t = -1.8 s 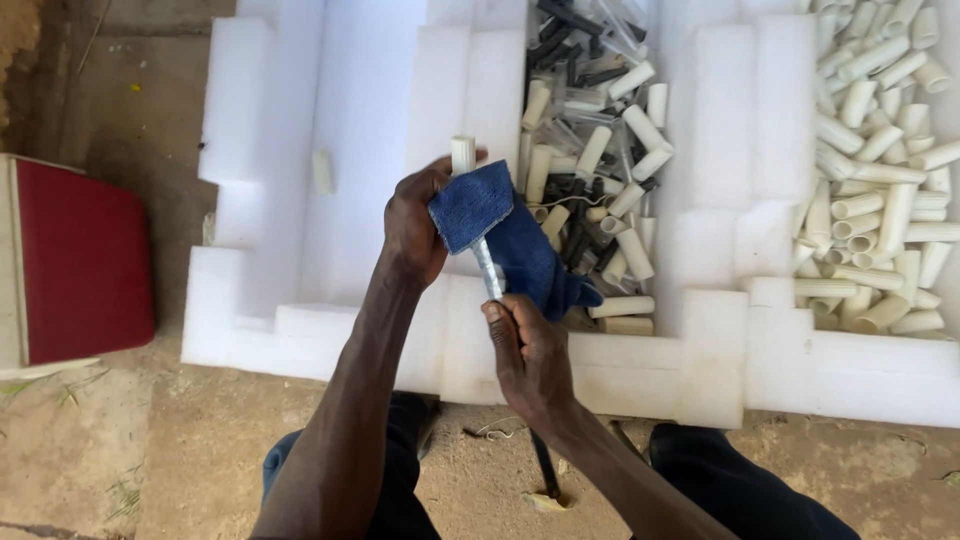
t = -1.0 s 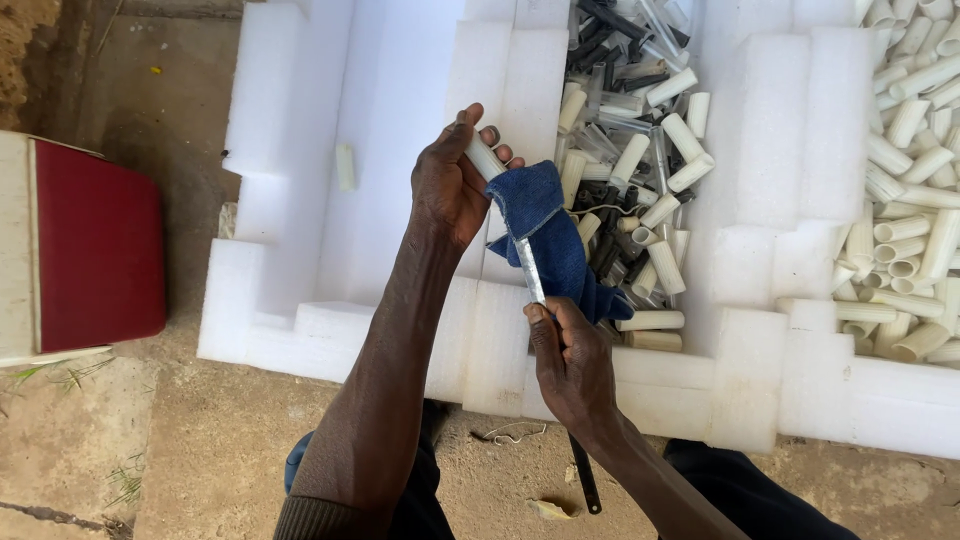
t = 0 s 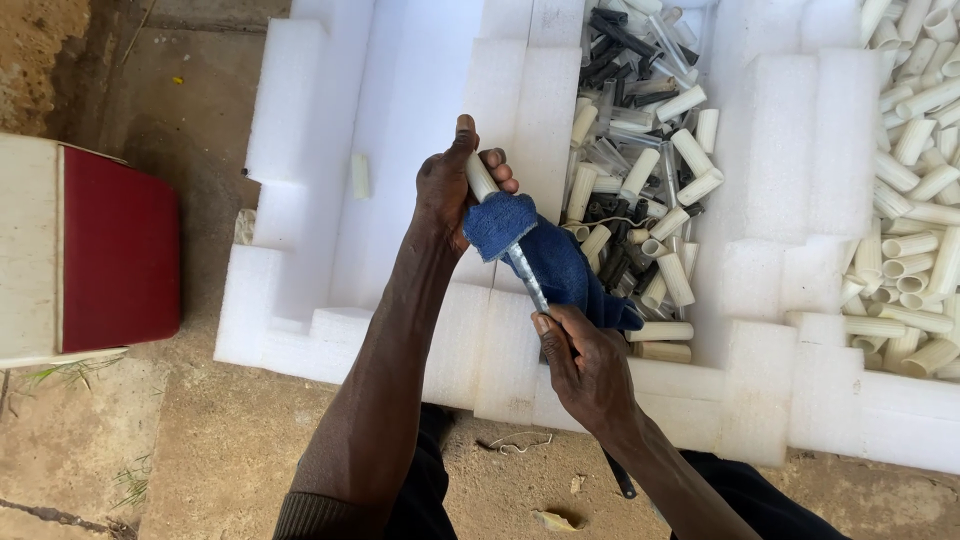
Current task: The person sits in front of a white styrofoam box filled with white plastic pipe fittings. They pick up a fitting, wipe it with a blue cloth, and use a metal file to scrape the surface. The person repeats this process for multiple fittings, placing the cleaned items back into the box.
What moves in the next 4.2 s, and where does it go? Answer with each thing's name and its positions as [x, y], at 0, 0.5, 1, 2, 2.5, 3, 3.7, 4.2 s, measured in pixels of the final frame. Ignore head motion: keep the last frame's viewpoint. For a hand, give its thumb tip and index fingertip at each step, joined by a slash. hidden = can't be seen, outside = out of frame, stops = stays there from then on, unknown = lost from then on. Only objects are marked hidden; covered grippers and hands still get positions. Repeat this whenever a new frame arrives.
blue cloth: [543, 258] [564, 270] [560, 269] [568, 271] [563, 314] [561, 315] [569, 316] [562, 310]
metal hacksaw blade: [570, 368] [580, 372] [576, 365] [604, 392] [623, 393] [606, 392] [634, 395] [609, 395]
white plastic pipe fitting: [480, 177] [498, 172] [499, 178] [529, 196] [582, 221] [565, 223] stops
left hand: [470, 126]/[489, 149] [478, 110]/[497, 136] [478, 104]/[496, 126] [510, 135]/[536, 151] [576, 153]/[592, 158] [569, 160]/[601, 145] [568, 147]/[602, 156] [584, 152]/[613, 151]
right hand: [541, 322]/[529, 317] [556, 314]/[534, 318] [554, 312]/[539, 306] [571, 306]/[543, 309] [599, 264]/[570, 284] [591, 277]/[572, 297] stops

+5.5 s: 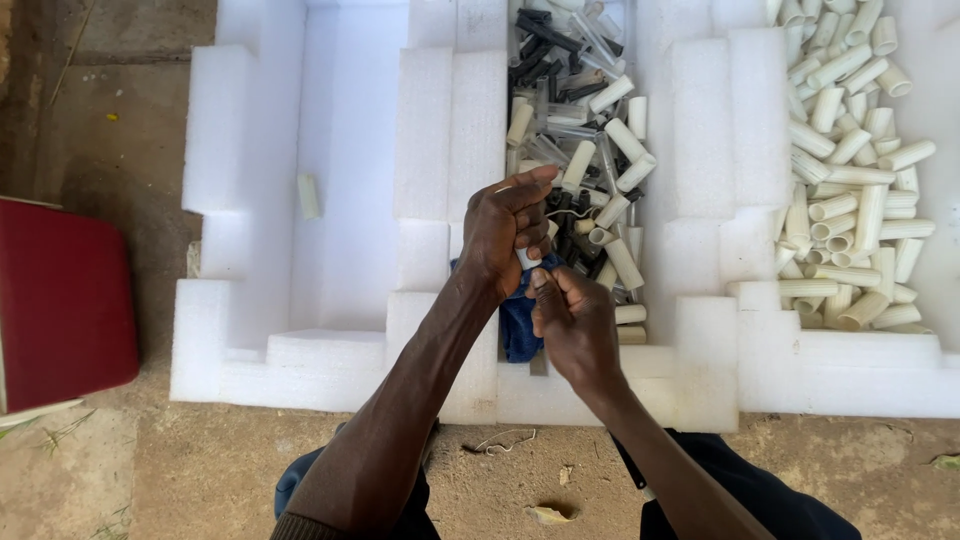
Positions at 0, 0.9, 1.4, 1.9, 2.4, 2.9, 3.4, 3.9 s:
blue cloth: [519, 318] [511, 281] [514, 291] [509, 292] [521, 310] [518, 311] [522, 318] [514, 304]
metal hacksaw blade: [593, 375] [559, 393] [597, 384] [585, 383] [597, 392] [628, 375] [595, 393] [562, 404]
white plastic pipe fitting: [523, 243] [479, 157] [494, 216] [484, 222] [516, 244] [517, 250] [513, 243] [496, 243]
left hand: [544, 189]/[556, 167] [468, 162]/[501, 171] [486, 169]/[492, 190] [458, 153]/[482, 195] [488, 184]/[513, 216] [490, 186]/[514, 218] [502, 188]/[516, 206] [497, 166]/[531, 151]
right hand: [540, 272]/[524, 297] [526, 284]/[507, 312] [543, 270]/[527, 298] [528, 284]/[522, 312] [540, 279]/[525, 308] [534, 277]/[534, 308] [537, 282]/[522, 312] [525, 289]/[509, 318]

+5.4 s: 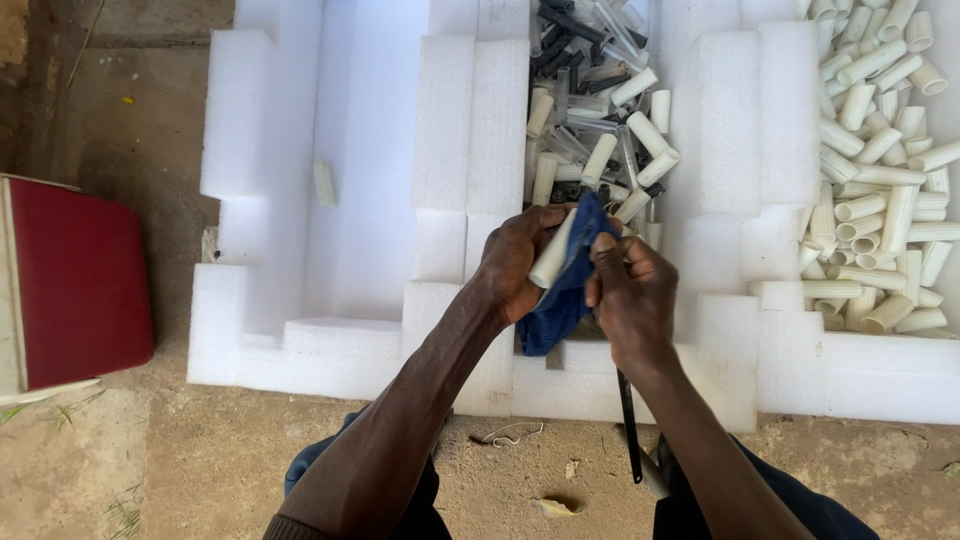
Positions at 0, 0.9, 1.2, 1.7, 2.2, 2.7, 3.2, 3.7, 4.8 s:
blue cloth: [567, 285] [542, 275] [538, 270] [530, 279] [540, 269] [546, 285] [547, 268] [554, 291] [528, 285]
metal hacksaw blade: [618, 353] [590, 389] [590, 380] [593, 375] [585, 381] [602, 367] [589, 369] [602, 373] [602, 378]
white plastic pipe fitting: [554, 251] [538, 230] [547, 230] [520, 239] [541, 230] [539, 235] [526, 238] [540, 255] [505, 214]
left hand: [558, 219]/[577, 210] [551, 204]/[567, 195] [551, 215]/[561, 193] [536, 210]/[547, 176] [521, 181]/[559, 166] [518, 181]/[550, 155] [525, 224]/[535, 184] [534, 228]/[542, 176] [515, 164]/[532, 166]
right hand: [606, 237]/[587, 264] [521, 291]/[513, 325] [529, 286]/[518, 320] [555, 275]/[537, 301] [538, 276]/[523, 311] [587, 251]/[560, 284] [554, 265]/[536, 296] [576, 256]/[554, 288] [541, 289]/[528, 318]

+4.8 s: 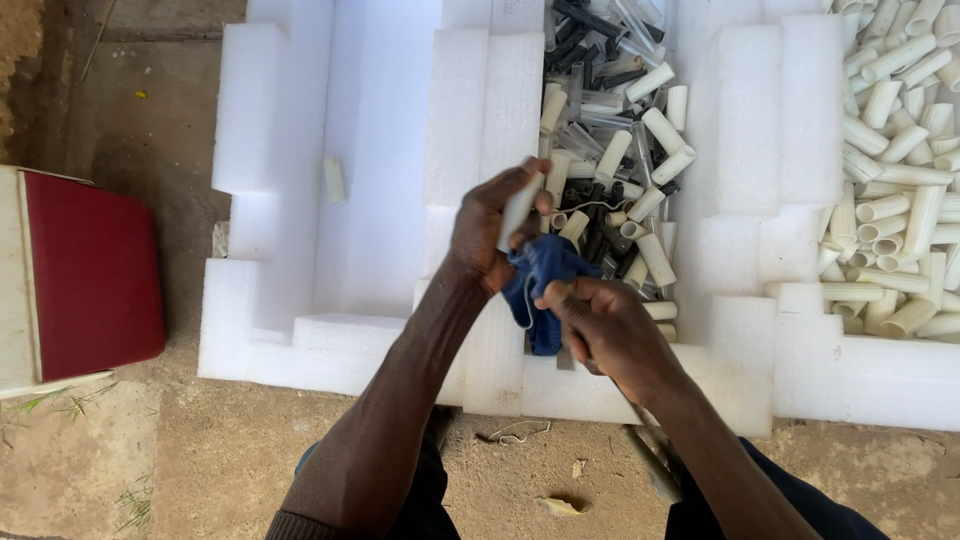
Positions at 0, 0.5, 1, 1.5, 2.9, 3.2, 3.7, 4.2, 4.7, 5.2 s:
blue cloth: [542, 282] [561, 293] [585, 262] [574, 282] [606, 269] [606, 272] [634, 234] [599, 277] [624, 273] [623, 282]
metal hacksaw blade: [615, 378] [601, 356] [604, 352] [597, 353] [586, 354] [593, 344] [601, 342] [595, 345] [615, 337] [621, 342]
white plastic pipe fitting: [519, 210] [552, 230] hidden hidden [596, 233] [589, 257] [572, 228] [572, 266] [613, 265] [618, 259]
left hand: [530, 158]/[548, 161] [561, 189]/[574, 183] [579, 215]/[598, 199] [575, 206]/[583, 244] [594, 229]/[604, 167] [589, 221]/[589, 178] [627, 229]/[625, 186] [550, 208]/[563, 205] [614, 229]/[603, 238] [637, 258]/[622, 246]
right hand: [555, 287]/[540, 316] [549, 269]/[567, 251] [566, 267]/[580, 278] [554, 266]/[562, 262] [580, 258]/[581, 290] [600, 220]/[609, 259] [621, 240]/[605, 275] [606, 236]/[592, 282] [633, 224]/[654, 248] [643, 239]/[631, 262]

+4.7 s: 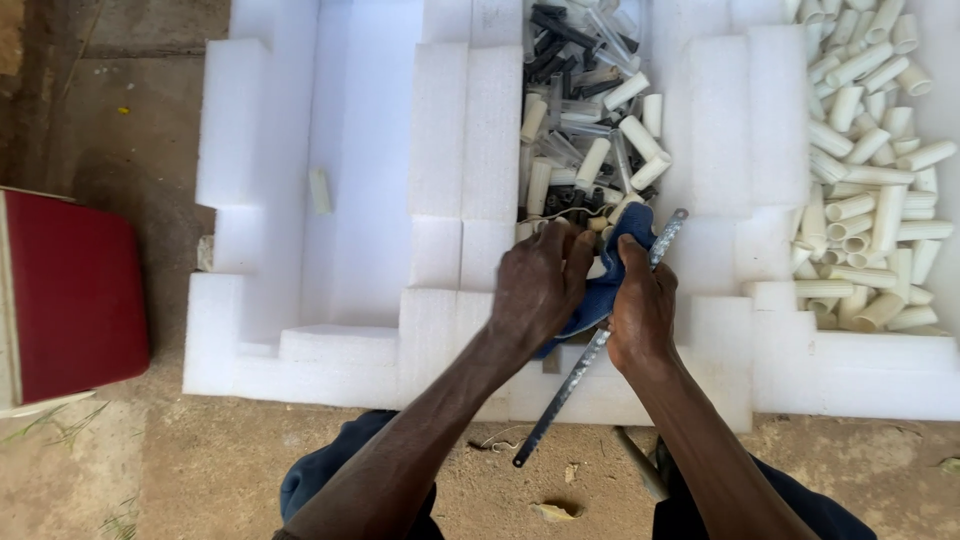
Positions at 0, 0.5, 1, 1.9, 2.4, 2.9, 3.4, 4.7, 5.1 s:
blue cloth: [606, 276] [606, 285] [604, 277] [546, 272] [549, 286] [544, 290] [539, 281] [560, 291] [555, 273]
metal hacksaw blade: [600, 339] [605, 344] [608, 336] [574, 368] [586, 358] [583, 365] [580, 375] [634, 353] [727, 337]
white plastic pipe fitting: [594, 268] [599, 262] [591, 264] [731, 248] hidden hidden hidden hidden hidden
short white plastic pipe fitting: [319, 191] [319, 191] [319, 191] [319, 191] [318, 184] [317, 179] [735, 135] hidden hidden
left hand: [594, 234]/[584, 243] [617, 262]/[602, 250] [587, 242]/[592, 248] [703, 263]/[700, 237] [338, 139]/[346, 132] [323, 192]/[319, 194] [742, 136]/[709, 127] [574, 252]/[563, 268] [539, 217]/[542, 235]
right hand: [612, 228]/[635, 251] [623, 243]/[612, 266] [602, 225]/[608, 249] [615, 254]/[600, 277] [563, 243]/[567, 269] [552, 260]/[556, 283] [566, 259]/[572, 288] [660, 222]/[608, 237] [734, 229]/[765, 206]

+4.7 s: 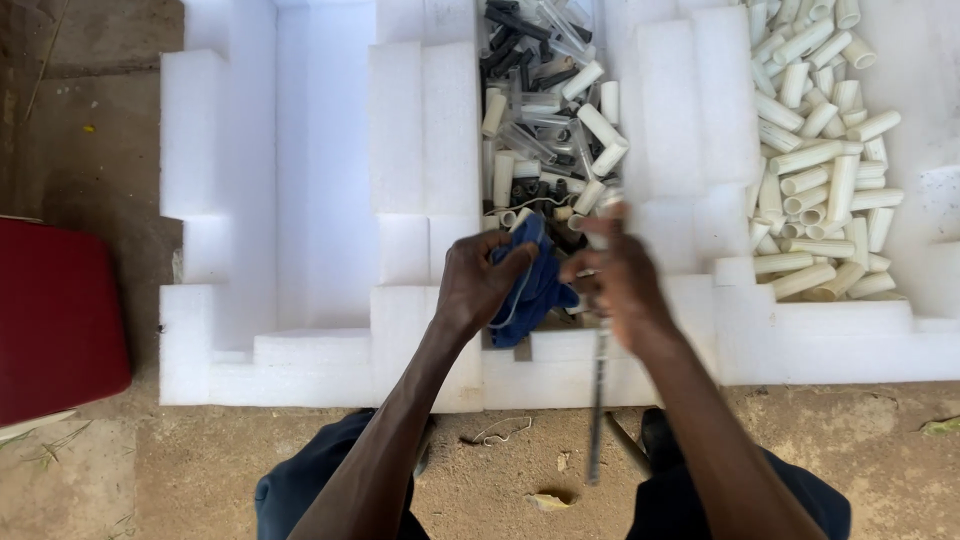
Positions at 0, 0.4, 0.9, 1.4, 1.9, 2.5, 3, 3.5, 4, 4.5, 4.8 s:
blue cloth: [530, 282] [521, 264] [516, 268] [520, 261] [515, 268] [516, 265] [504, 269] [514, 275] [534, 262] [529, 265] [528, 268]
metal hacksaw blade: [603, 339] [700, 319] [682, 292] stops
white plastic pipe fitting: hidden hidden hidden hidden [495, 252] [501, 236] [507, 222] [530, 219] [549, 201] stops
left hand: [541, 242]/[532, 259] [503, 210]/[507, 228] [485, 185]/[515, 211] [515, 212]/[529, 196] [502, 208]/[513, 193] [517, 208]/[532, 199] [504, 199]/[541, 204] [520, 206]/[535, 197] [512, 158]/[556, 172] [511, 158]/[566, 174] [513, 161]/[563, 174]
right hand: [622, 208]/[575, 226] [700, 212]/[729, 187] [517, 251]/[520, 212] [496, 245]/[504, 234] [498, 246]/[508, 227] [506, 244]/[523, 223] [492, 252]/[495, 232] [503, 242]/[511, 228] [531, 219]/[536, 209] [527, 217]/[537, 201] [524, 233]/[538, 214]

